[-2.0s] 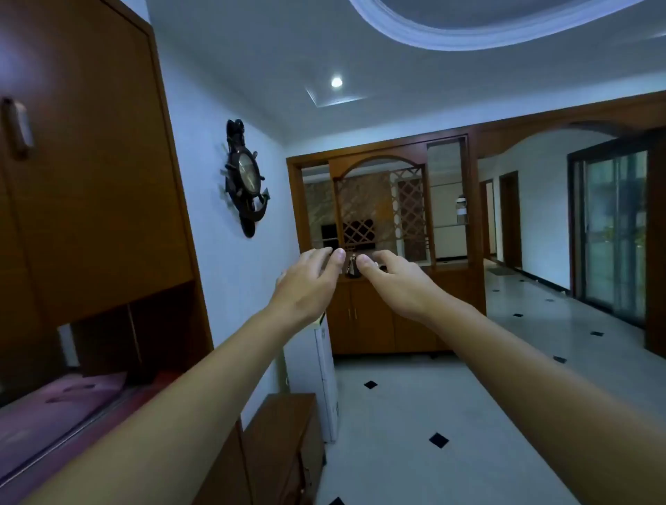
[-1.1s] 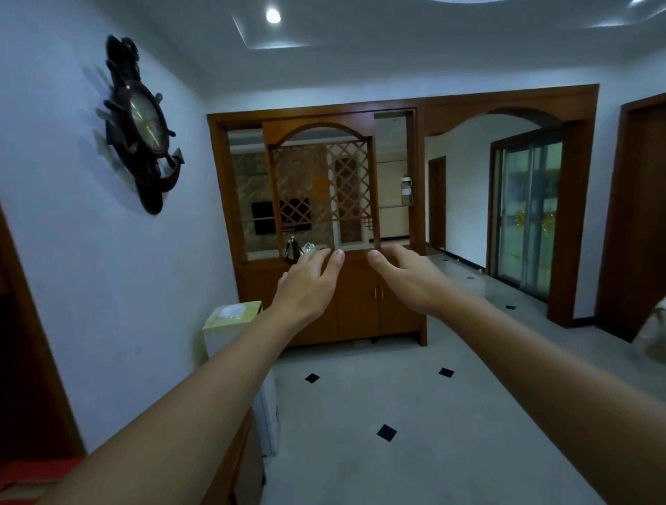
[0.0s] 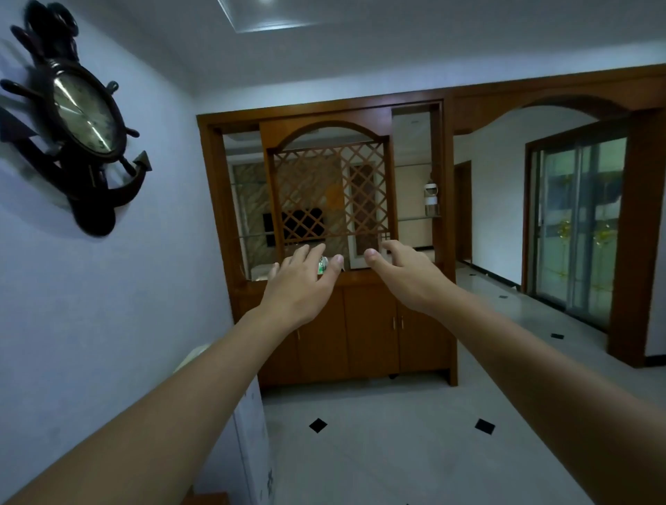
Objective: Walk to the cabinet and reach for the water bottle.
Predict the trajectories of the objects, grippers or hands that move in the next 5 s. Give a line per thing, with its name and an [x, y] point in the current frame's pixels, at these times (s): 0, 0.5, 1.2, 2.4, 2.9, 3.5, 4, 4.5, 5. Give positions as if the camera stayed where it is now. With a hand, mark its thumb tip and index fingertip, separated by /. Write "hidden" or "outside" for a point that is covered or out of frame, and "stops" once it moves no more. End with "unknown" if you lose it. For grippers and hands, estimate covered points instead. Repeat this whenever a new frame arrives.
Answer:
left hand: [338, 255]/[322, 241] [365, 247]/[357, 237] [403, 232]/[392, 227] [408, 222]/[405, 218] [428, 220]/[421, 216] [428, 216]/[423, 212] [430, 216]/[426, 213] [437, 209]/[432, 207] [434, 207]/[429, 205]
right hand: [364, 248]/[382, 240] [378, 238]/[399, 231] [415, 234]/[427, 226] [416, 225]/[427, 219] [437, 222]/[445, 217] [436, 217]/[443, 213] [434, 214]/[441, 211] [443, 210]/[447, 207] [439, 208]/[443, 205]

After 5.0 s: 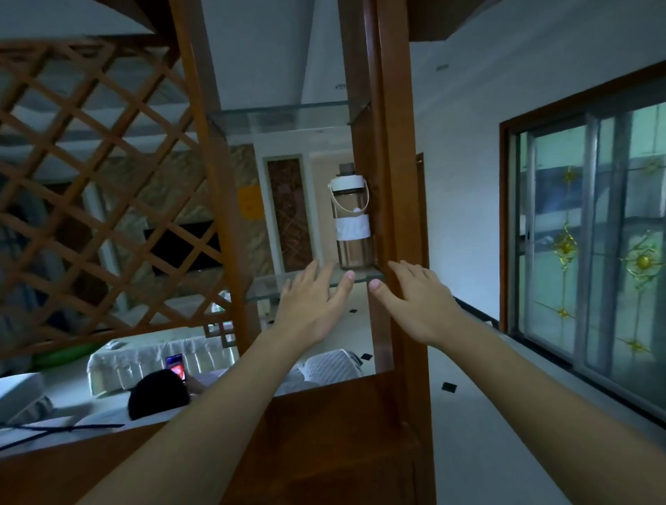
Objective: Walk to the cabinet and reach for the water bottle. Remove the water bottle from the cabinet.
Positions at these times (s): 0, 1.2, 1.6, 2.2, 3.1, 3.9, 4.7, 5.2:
clear brown water bottle with white lid and band: [352, 219] [352, 219] [352, 219] [348, 220] [348, 221] [339, 224] stops
left hand: [350, 273]/[335, 257] [330, 229]/[330, 227] [325, 218]/[332, 220] [332, 221]/[354, 230] [330, 223]/[351, 229] [316, 228]/[339, 233] stops
right hand: [370, 279]/[388, 257] [341, 235]/[358, 220] [346, 221]/[359, 212] [342, 225]/[355, 208] [350, 220]/[356, 209] [356, 209]/[342, 213] [358, 211]/[343, 218] [356, 210]/[339, 219]

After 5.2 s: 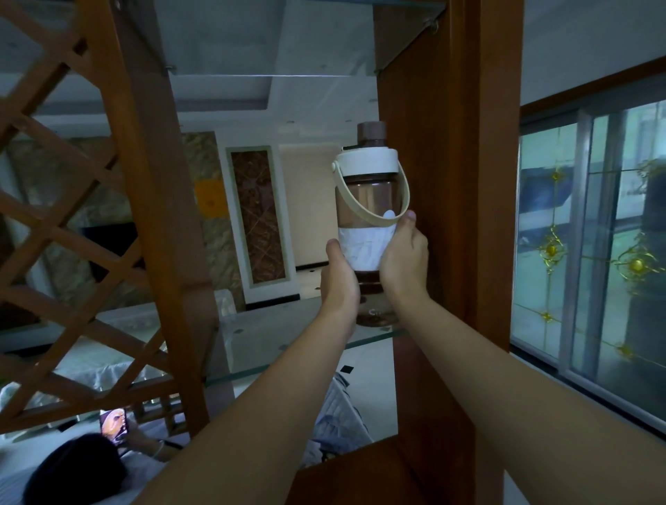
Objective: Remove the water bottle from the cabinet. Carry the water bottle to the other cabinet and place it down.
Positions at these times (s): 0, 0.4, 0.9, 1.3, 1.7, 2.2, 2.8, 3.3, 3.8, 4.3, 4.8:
clear brown water bottle with white lid and band: [370, 228] [348, 222] [317, 244] [198, 321] hidden hidden hidden hidden hidden hidden hidden
left hand: [332, 240]/[365, 247] [309, 240]/[348, 245] [254, 272]/[298, 271] [95, 389]/[181, 354] unknown
right hand: [406, 210]/[376, 225] [390, 194]/[352, 207] [365, 219]/[321, 231] [284, 258]/[204, 274] unknown

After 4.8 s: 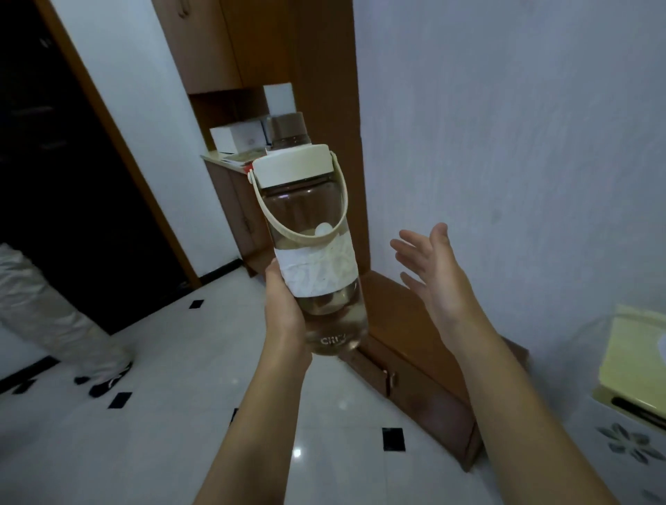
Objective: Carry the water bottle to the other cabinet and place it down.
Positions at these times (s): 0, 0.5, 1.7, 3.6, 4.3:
clear brown water bottle with white lid and band: [311, 242] [309, 220] [296, 165] [347, 244] [352, 270]
left hand: [282, 253]/[320, 259] [286, 229]/[313, 232] [280, 169]/[295, 172] [346, 247]/[348, 251] [342, 271]/[346, 274]
right hand: [437, 224]/[399, 230] [392, 197]/[368, 208] [331, 148]/[325, 161] [342, 244]/[349, 238] [345, 272]/[354, 265]

